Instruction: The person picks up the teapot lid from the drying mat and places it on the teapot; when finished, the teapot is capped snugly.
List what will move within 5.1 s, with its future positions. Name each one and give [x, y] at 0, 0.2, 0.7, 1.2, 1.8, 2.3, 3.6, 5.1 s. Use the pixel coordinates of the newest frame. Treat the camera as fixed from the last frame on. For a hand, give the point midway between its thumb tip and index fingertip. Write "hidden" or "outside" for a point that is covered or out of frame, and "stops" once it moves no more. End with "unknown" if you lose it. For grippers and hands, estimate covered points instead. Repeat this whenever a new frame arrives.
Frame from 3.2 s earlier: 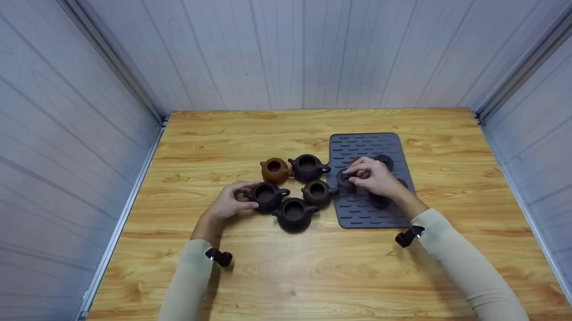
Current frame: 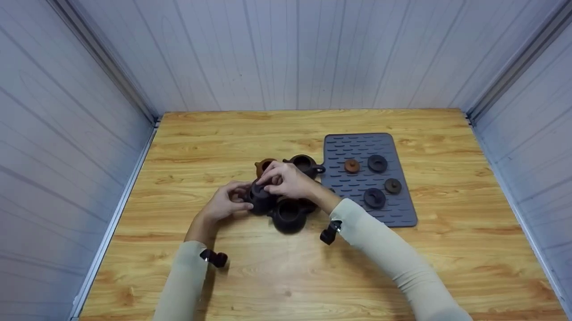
left hand: [250, 193] [249, 193] [250, 193] [250, 193] [248, 187] [249, 171] [262, 166] [263, 166]
right hand: [258, 185] [257, 187] [256, 189] [257, 191] [261, 192] [263, 194] [269, 195] [323, 170]

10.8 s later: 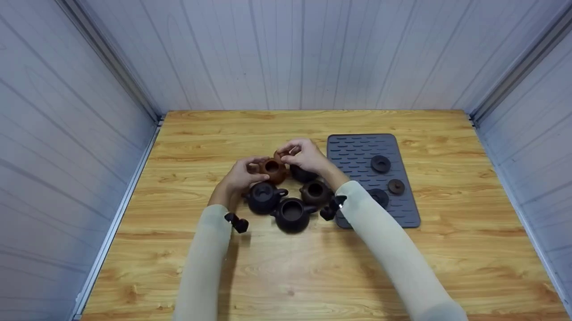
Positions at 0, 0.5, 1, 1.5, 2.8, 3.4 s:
small orange-brown teapot lid: [281, 157] [275, 160] [272, 165] stops
right hand: [276, 154] [271, 157] [269, 161] [268, 162] [274, 163] [287, 161]

